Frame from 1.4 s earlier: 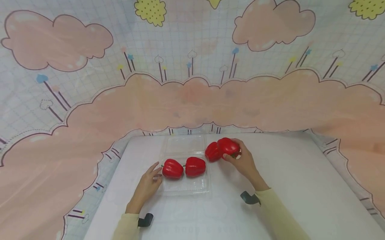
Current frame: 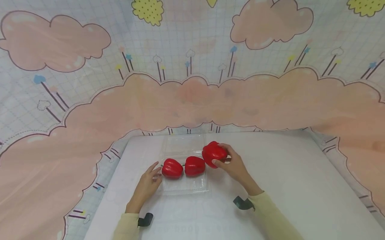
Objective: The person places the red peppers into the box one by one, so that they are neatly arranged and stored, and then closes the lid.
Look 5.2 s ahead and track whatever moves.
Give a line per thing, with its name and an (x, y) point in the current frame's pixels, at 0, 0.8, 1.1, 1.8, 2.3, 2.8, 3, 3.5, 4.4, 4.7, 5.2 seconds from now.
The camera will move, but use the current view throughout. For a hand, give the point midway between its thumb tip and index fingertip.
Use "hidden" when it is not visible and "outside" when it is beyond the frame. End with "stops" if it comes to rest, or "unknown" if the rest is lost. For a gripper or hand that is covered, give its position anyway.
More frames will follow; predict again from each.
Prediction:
red bell pepper: (214, 155) (204, 161) (201, 164) (192, 168) (184, 172) (179, 175) (177, 176) (175, 177) stops
right hand: (211, 154) (202, 160) (198, 163) (189, 167) (183, 169) (179, 173) (177, 175) (175, 176) stops

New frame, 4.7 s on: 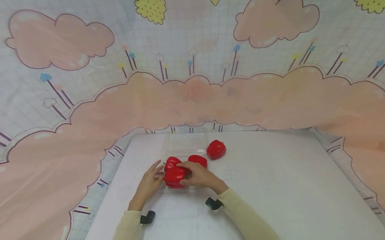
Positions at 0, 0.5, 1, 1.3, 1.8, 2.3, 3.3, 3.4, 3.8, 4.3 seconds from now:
right hand: (174, 175) (175, 176) (174, 179) (174, 179) (175, 179) (174, 179) (178, 171) (178, 169) (182, 167) (191, 161)

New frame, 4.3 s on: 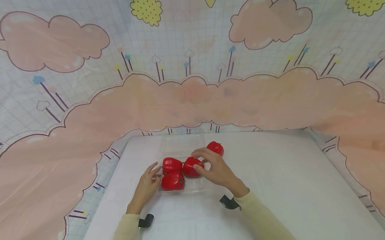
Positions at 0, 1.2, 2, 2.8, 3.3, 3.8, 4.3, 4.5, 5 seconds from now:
right hand: (188, 162) (209, 152) (215, 149) (216, 147) (215, 147) (214, 148) (215, 147) (216, 146) (218, 145)

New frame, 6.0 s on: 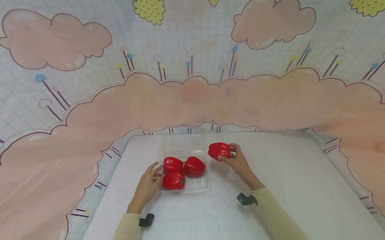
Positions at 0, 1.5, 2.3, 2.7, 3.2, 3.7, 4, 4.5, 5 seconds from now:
red bell pepper: (219, 151) (210, 164) (201, 167) (196, 170) (194, 172) (193, 173) (194, 176) stops
right hand: (219, 151) (208, 163) (201, 165) (195, 168) (192, 171) (191, 173) (191, 174) stops

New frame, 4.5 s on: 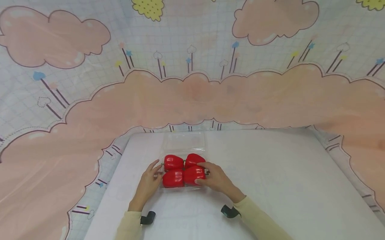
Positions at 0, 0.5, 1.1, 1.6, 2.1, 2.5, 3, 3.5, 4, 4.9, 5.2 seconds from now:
right hand: (193, 173) (193, 174) (194, 175) (194, 176) (193, 177) (192, 177) (191, 177) (192, 176) (195, 166) (200, 148) (201, 144)

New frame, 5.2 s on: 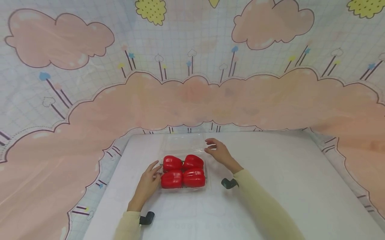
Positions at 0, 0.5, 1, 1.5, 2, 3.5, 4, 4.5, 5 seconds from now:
clear plastic hinged box lid: (183, 142) (183, 142) (184, 142) (184, 141) (184, 139) (184, 133) (184, 132) (184, 134) (183, 139)
left hand: (157, 169) (157, 170) (157, 170) (157, 170) (157, 170) (158, 170) (159, 170) (159, 170) (152, 159)

